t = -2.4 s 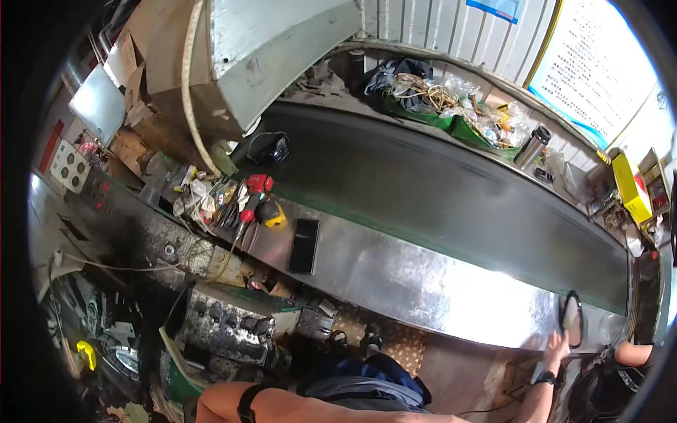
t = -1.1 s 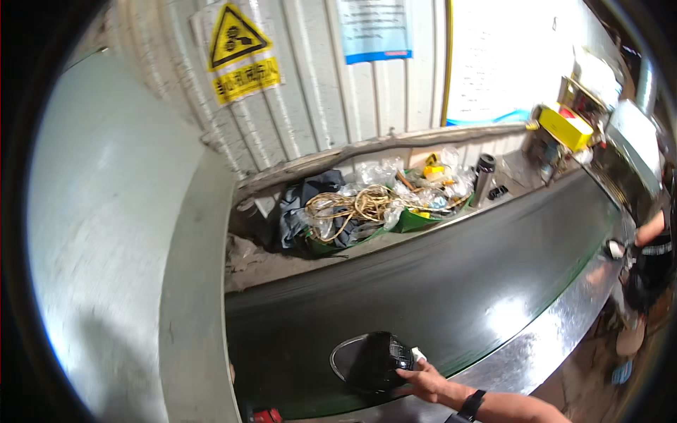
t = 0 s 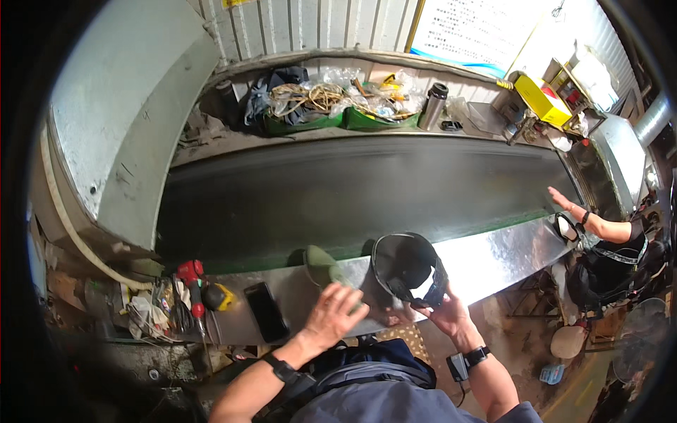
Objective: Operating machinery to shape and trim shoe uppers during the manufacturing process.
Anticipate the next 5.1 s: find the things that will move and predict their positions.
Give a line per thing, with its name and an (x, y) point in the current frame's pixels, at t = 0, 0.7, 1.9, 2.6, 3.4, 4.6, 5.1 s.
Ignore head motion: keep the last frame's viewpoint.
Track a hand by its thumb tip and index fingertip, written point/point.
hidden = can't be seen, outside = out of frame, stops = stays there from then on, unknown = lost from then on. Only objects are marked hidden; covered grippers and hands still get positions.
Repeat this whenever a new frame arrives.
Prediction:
glossy black shoe upper: (407, 270) (360, 304) (345, 333) outside outside outside outside
green shoe last with insole: (324, 270) (386, 328) (384, 357) outside outside outside outside
left hand: (350, 314)/(363, 307) (341, 271)/(339, 277) (315, 308)/(301, 311) unknown
right hand: (448, 280)/(428, 278) (396, 359)/(384, 349) (374, 334)/(376, 314) outside outside outside (263, 389)/(266, 388)

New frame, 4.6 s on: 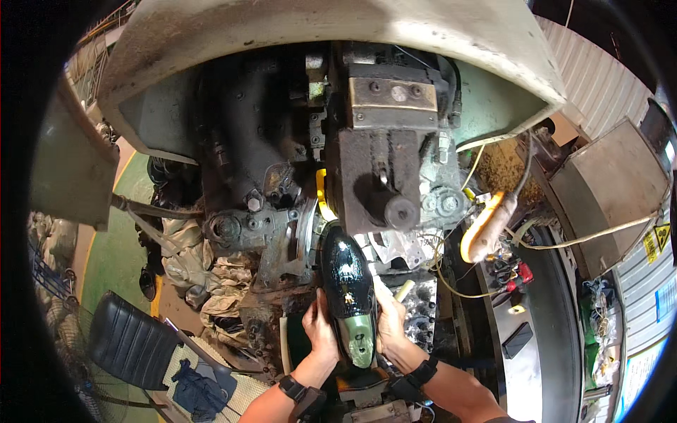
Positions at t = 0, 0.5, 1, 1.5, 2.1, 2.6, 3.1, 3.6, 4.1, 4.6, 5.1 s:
glossy black shoe upper: (346, 275) (348, 259) (348, 259) (347, 262) (346, 267) (352, 275) (358, 280) stops
green shoe last with insole: (359, 337) (358, 326) (358, 326) (358, 330) (355, 325) (345, 308) (344, 309) (340, 310) (343, 315) (346, 315) (352, 319)
left hand: (317, 292)/(334, 293) (246, 361)/(248, 360) (257, 363)/(254, 359) (320, 293)/(345, 283) (323, 308)/(320, 292) (374, 321)/(330, 286) (373, 322)/(331, 288) (370, 320)/(329, 287) (369, 326)/(329, 292) (372, 325)/(329, 293) (372, 331)/(329, 295)
right hand: (374, 286)/(367, 277) (445, 338)/(445, 340) (438, 337)/(438, 337) (383, 289)/(351, 292) (393, 319)/(397, 317) (397, 334)/(401, 333) (395, 335)/(399, 330) (395, 331)/(398, 330) (400, 336)/(400, 335) stops

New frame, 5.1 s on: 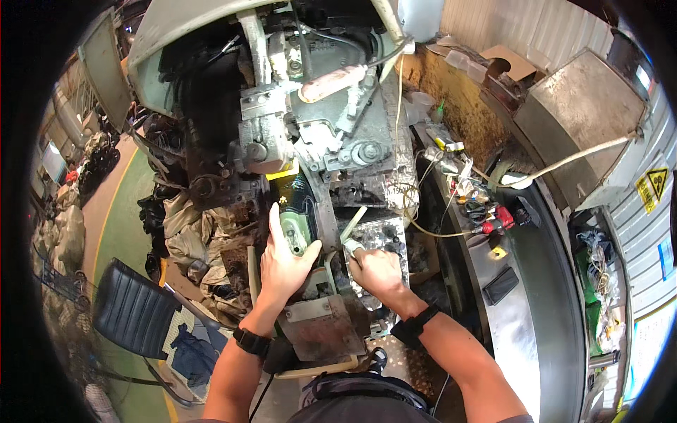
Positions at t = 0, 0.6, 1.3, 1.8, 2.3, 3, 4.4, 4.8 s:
glossy black shoe upper: (295, 196) (300, 200) (289, 249) (422, 313) (531, 354) (529, 351) (574, 417) (574, 417)
green shoe last with insole: (296, 232) (305, 242) (316, 301) (436, 375) (516, 363) (513, 349) outside outside
glossy black shoe upper: hidden hidden hidden (533, 229) (533, 229) (533, 229) (533, 229) (542, 242)
left hand: (314, 243)/(271, 203) (257, 242)/(262, 237) (266, 216)/(271, 203) (441, 281)/(435, 257) (558, 311)/(565, 318) (542, 298)/(534, 307) (516, 277)/(511, 277) (532, 252)/(531, 250)
right hand: (354, 257)/(359, 260) (316, 255)/(342, 232) (322, 321)/(340, 263) (407, 375)/(455, 343) (525, 383)/(506, 369) (535, 381)/(521, 372) (485, 354)/(496, 344) (524, 361)/(521, 364)

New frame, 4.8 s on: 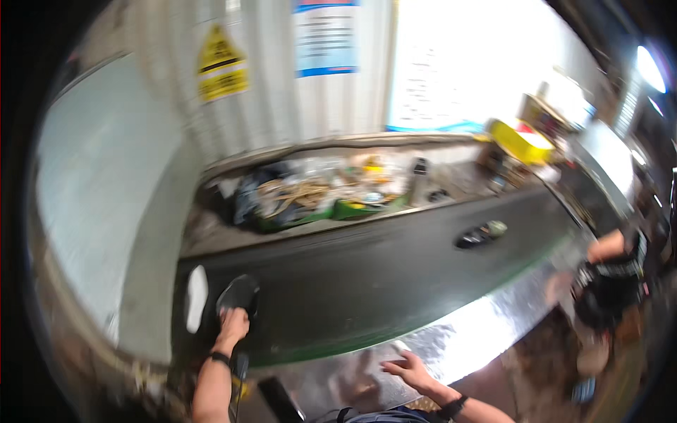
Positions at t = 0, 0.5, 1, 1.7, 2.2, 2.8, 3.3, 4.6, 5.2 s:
glossy black shoe upper: (238, 297) (370, 345) (397, 356) (416, 352) (401, 385) (429, 375) (381, 379) outside hidden
green shoe last with insole: (196, 298) hidden hidden (371, 377) (372, 378) (382, 388) (404, 402) outside hidden
right hand: (387, 364)/(391, 355) (388, 358)/(389, 352) (413, 361)/(406, 359) (459, 365)/(438, 365) (444, 407)/(444, 404) (454, 393)/(454, 386) outside/(402, 413) outside unknown

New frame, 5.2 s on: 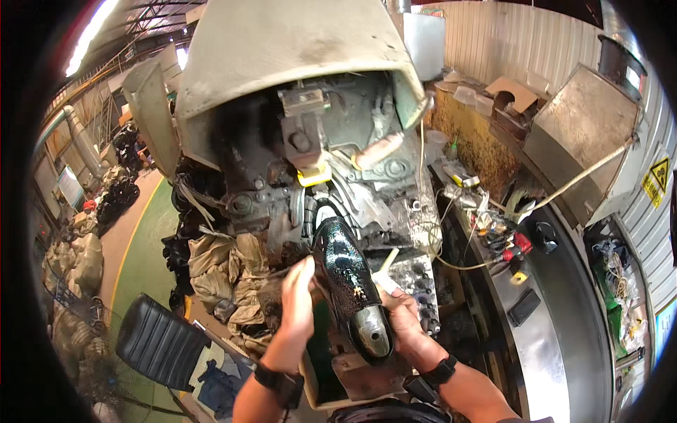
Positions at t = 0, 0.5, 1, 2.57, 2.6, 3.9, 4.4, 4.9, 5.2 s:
glossy black shoe upper: (344, 273) (343, 247) (346, 253) (352, 248) (352, 248) (328, 244) stops
green shoe last with insole: (371, 330) (359, 290) (362, 300) (377, 304) (377, 304) (340, 270) stops
left hand: (313, 260)/(326, 258) (315, 259)/(325, 262) (318, 262)/(327, 266) (301, 364)/(301, 362) (306, 362)/(306, 360) (363, 280)/(320, 250) stops
right hand: (379, 288)/(373, 285) (360, 252)/(359, 251) (361, 251)/(363, 248) (437, 338)/(432, 340) (437, 340)/(433, 339) (386, 289)/(394, 285) stops

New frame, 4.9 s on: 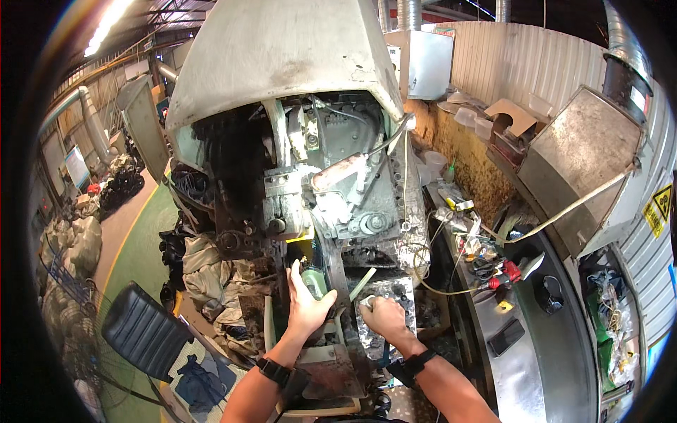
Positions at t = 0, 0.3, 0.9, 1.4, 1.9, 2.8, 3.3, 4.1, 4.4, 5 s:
glossy black shoe upper: (305, 257) (306, 258) (303, 260) (303, 260) (279, 275) (529, 415) hidden hidden hidden hidden
green shoe last with insole: (313, 283) (314, 283) hidden hidden (311, 308) outside hidden hidden hidden hidden
glossy black shoe upper: (549, 293) (549, 293) (549, 293) (549, 293) (549, 293) (549, 293) (549, 293) (568, 337) (516, 420) (544, 419)
green shoe last with insole: (532, 265) (532, 265) (532, 265) (532, 265) (532, 265) (532, 265) (532, 265) (532, 265) (542, 286) (548, 355)
left hand: (332, 293)/(295, 261) (332, 294)/(295, 261) (348, 299)/(312, 264) (280, 318)/(268, 302) (273, 292)/(261, 276) (474, 385)/(476, 379) (480, 395)/(485, 384) (561, 361)/(563, 358) (541, 316)/(547, 297) (534, 369)/(544, 372)
right hand: (362, 307)/(371, 308) (362, 305)/(371, 307) (380, 285)/(376, 285) (303, 304)/(331, 272) (309, 330)/(337, 289) outside outside outside outside outside

